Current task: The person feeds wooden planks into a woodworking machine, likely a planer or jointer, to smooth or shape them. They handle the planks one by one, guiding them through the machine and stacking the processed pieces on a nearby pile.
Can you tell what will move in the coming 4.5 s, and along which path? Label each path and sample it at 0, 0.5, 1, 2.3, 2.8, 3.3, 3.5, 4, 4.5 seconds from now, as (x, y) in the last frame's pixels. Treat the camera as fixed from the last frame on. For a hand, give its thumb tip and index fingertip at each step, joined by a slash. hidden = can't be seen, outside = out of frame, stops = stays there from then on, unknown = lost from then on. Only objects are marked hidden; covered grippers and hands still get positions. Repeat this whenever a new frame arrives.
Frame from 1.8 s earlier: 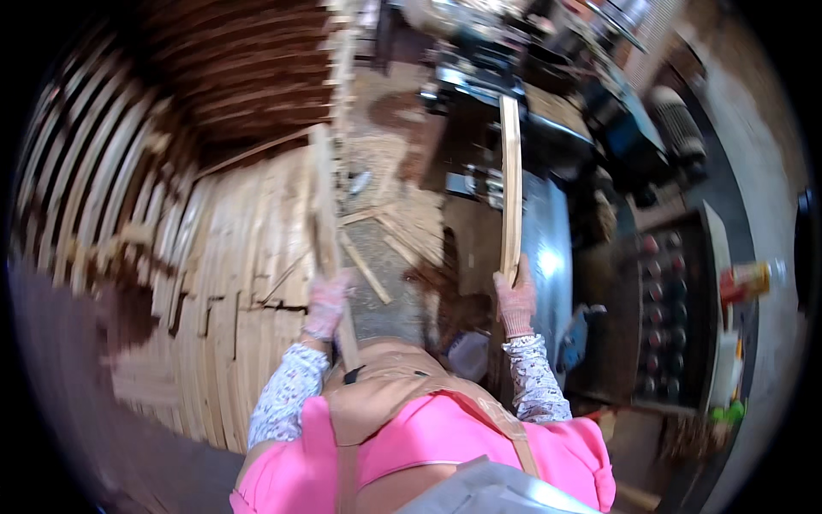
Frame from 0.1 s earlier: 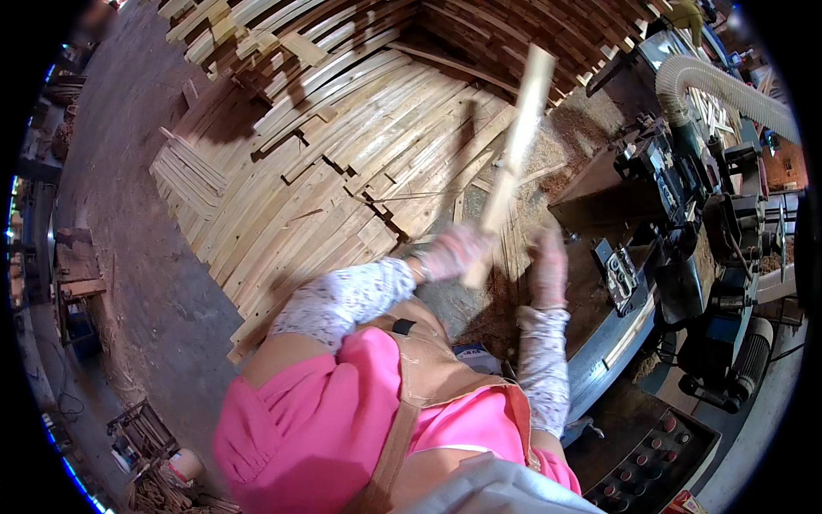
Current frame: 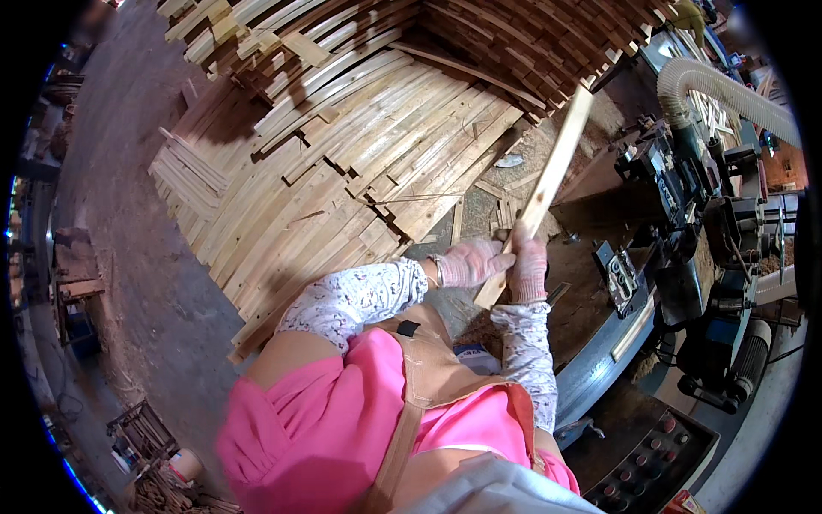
pale wooden plank: (539, 199) (602, 366) (634, 334) hidden hidden hidden hidden hidden hidden
pale wooden plank: hidden hidden (532, 178) (641, 323) hidden hidden hidden hidden hidden
pale wooden plank: hidden hidden hidden (374, 157) (569, 260) (610, 346) (627, 325) (645, 310) hidden
pale wooden plank: hidden hidden hidden (385, 158) (579, 271) (643, 368) (665, 325) (561, 396) (640, 319)
pale wooden plank: hidden hidden hidden (399, 158) (590, 277) (651, 373) (673, 329) (571, 401) (676, 299)
pale wooden plank: (469, 73) (469, 73) (469, 73) (469, 73) (469, 73) (469, 73) (469, 73) (476, 94) (471, 148)
left hand: (502, 258)/(488, 255) (319, 180)/(303, 161) (481, 261)/(482, 243) (384, 261)/(384, 259) (486, 363)/(494, 340) (463, 307)/(462, 287) (488, 242)/(485, 222) (447, 97)/(449, 74) (421, 164)/(416, 139)
right hand: (532, 230)/(528, 228) (567, 403)/(582, 399) (569, 229)/(566, 228) (513, 276)/(524, 258) (507, 343)/(546, 331) (578, 397)/(597, 409) (613, 360)/(634, 372) (507, 435)/(526, 446) (625, 344)/(638, 351)

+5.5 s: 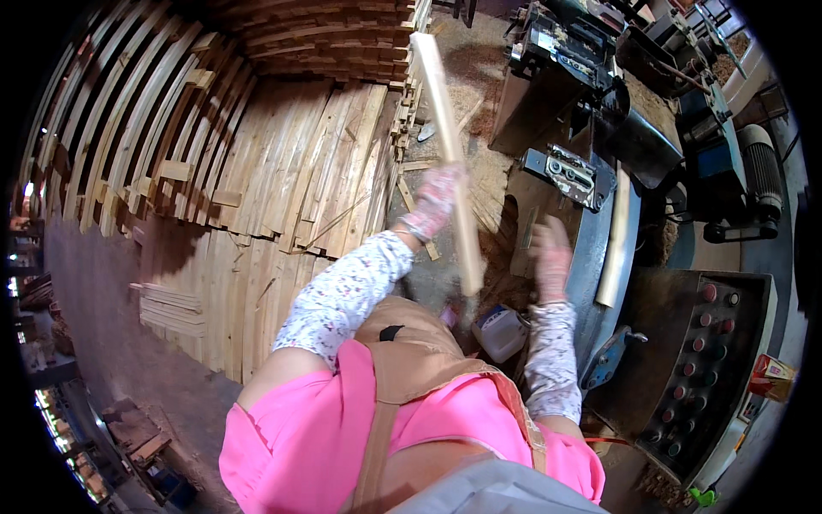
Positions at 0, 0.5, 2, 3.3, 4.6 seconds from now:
pale wooden plank: (448, 161) (601, 280) (617, 201) hidden hidden
left hand: (460, 170)/(467, 170) (378, 199)/(369, 173) (319, 234)/(307, 223) unknown
right hand: (540, 238)/(540, 227) (577, 344)/(592, 335) (605, 226)/(611, 215) unknown

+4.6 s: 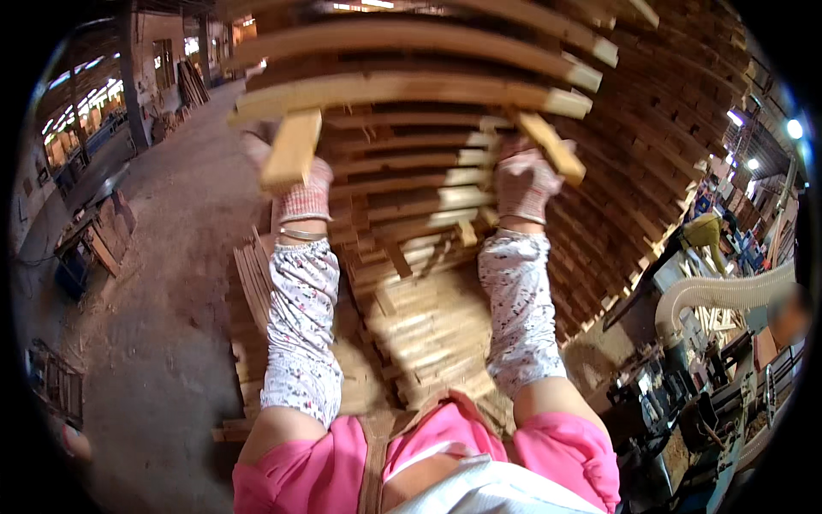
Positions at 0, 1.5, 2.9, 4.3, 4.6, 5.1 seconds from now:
layered stack of wooden planks: (414, 64) (482, 375) (466, 386) (471, 375) stops
pale wooden plank: hidden hidden (517, 464) outside outside outside
pale wooden plank: hidden hidden (525, 474) outside outside outside
left hand: (267, 117)/(265, 106) (376, 466)/(371, 457) (392, 476)/(392, 477) (414, 482)/(415, 489) (414, 479)/(416, 488) (398, 490)/(397, 494)
right hand: (569, 145)/(545, 122) (563, 460)/(545, 445) (467, 484)/(469, 480) outside outside outside

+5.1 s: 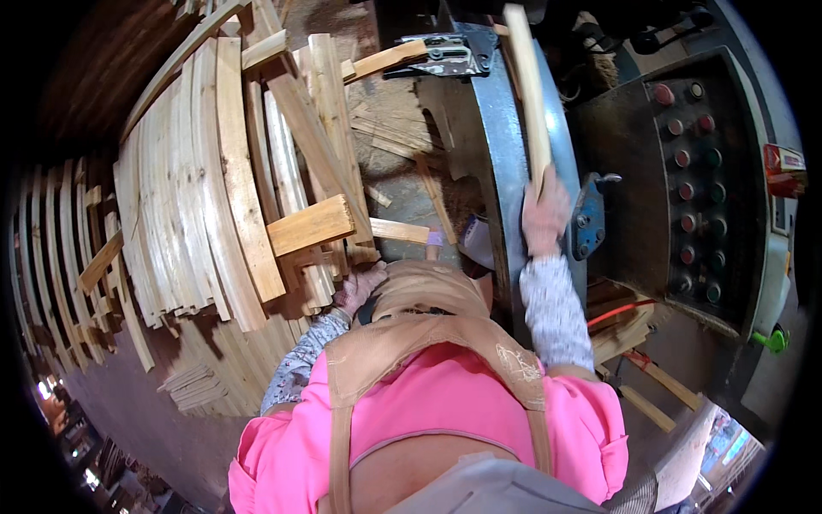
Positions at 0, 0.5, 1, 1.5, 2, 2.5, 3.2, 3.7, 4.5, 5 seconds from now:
pale wooden plank: (530, 103) (522, 88) (509, 60) hidden hidden hidden hidden hidden hidden hidden
tan wooden plank: (304, 139) (304, 139) (305, 133) (426, 148) (524, 165) (510, 63) hidden hidden hidden hidden
tan wooden plank: (313, 135) (313, 135) (311, 129) (433, 144) (543, 169) (535, 31) (520, 84) (508, 56) hidden hidden
pale wooden plank: (327, 122) (327, 122) (327, 122) (327, 122) (327, 122) (338, 149) (364, 145) (374, 137) (519, 78) (510, 50)
pale wooden plank: (339, 120) (339, 120) (339, 120) (339, 120) (339, 120) (350, 145) (374, 138) (378, 131) (555, 52) (530, 174)
left hand: (375, 271)/(385, 268) (348, 263)/(389, 268) (367, 261)/(391, 261) (361, 258)/(400, 262) (358, 258)/(385, 250) (357, 250)/(389, 255) (417, 249)/(428, 244) (476, 266)/(473, 248) (383, 295)/(389, 280) (357, 301)/(353, 297)
right hand: (530, 187)/(550, 168) (533, 163)/(538, 157) (334, 176)/(339, 149) (488, 207)/(484, 189) (526, 260)/(559, 242) (528, 113)/(552, 97) (528, 163)/(533, 152) (435, 233)/(451, 175) (540, 133)/(559, 120) (537, 261)/(554, 242)

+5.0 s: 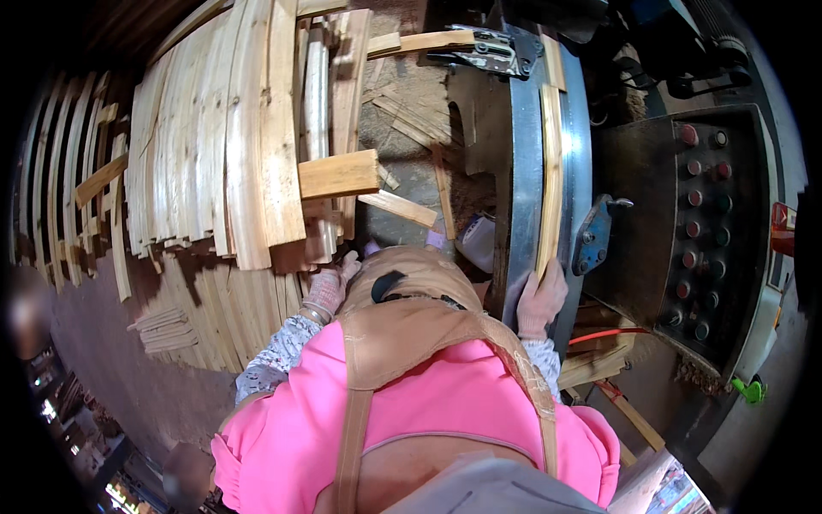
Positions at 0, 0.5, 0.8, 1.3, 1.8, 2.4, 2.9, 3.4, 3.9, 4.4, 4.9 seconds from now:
pale wooden plank: (551, 180) (558, 90) (557, 79) hidden hidden hidden hidden hidden hidden hidden hidden
tan wooden plank: (343, 116) (356, 124) (399, 119) (537, 170) (547, 69) hidden hidden hidden hidden hidden hidden
tan wooden plank: (352, 116) (366, 124) (410, 115) (548, 169) (564, 26) (559, 150) (571, 85) hidden hidden hidden hidden
pale wooden plank: (281, 118) (281, 118) (281, 118) (281, 118) (281, 118) (256, 101) (337, 70) (559, 131) (568, 90) (568, 90) hidden
pale wooden plank: hidden hidden hidden hidden hidden hidden (270, 143) (306, 100) (362, 4) (559, 130) (557, 70)
pale wooden plank: hidden hidden hidden hidden hidden hidden hidden hidden hidden (257, 91) outside
left hand: (349, 273)/(345, 268) (378, 245)/(381, 236) (433, 225)/(449, 223) (390, 272)/(398, 254) (343, 272)/(346, 228) (263, 56)/(260, 18) outside (343, 67)/(335, 20) outside outside (409, 22)/(430, 5)
right hand: (536, 268)/(557, 254) (546, 154)/(557, 139) (451, 178)/(441, 166) (525, 266)/(550, 242) (546, 108)/(569, 96) (540, 237)/(556, 225) (480, 65)/(451, 59) (547, 188)/(561, 173) (476, 27)/(458, 18) (542, 209)/(558, 189) (511, 47)/(505, 43)

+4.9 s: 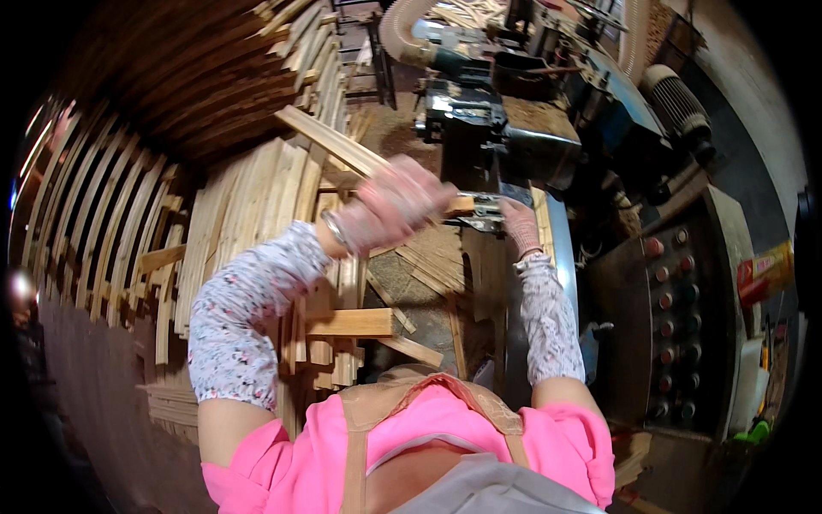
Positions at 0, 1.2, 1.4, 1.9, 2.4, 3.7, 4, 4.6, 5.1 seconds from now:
pale wooden plank: (360, 158) (551, 224) (551, 224) hidden hidden hidden hidden hidden hidden
tan wooden plank: hidden (339, 159) (427, 131) (548, 263) (547, 278) (544, 234) (550, 239) hidden hidden
pale wooden plank: hidden hidden hidden (292, 254) (291, 248) (274, 186) (389, 148) (536, 319) (540, 228)
pale wooden plank: hidden hidden hidden (302, 256) (301, 250) (287, 185) (402, 146) (548, 317) (560, 211)
left hand: (419, 203)/(433, 189) (347, 87)/(334, 61) (432, 87)/(401, 62) (326, 230)/(322, 188) (309, 243)/(317, 209) (288, 174)/(275, 135) (397, 97)/(355, 53) (420, 180)/(409, 145) (333, 209)/(338, 174)
right hand: (503, 207)/(499, 203) (431, 224)/(428, 190) (436, 254)/(457, 208) (539, 352)/(558, 335) (538, 353)/(561, 336) (534, 281)/(544, 268) (442, 253)/(464, 196) (528, 397)/(554, 379) (541, 297)/(566, 279)

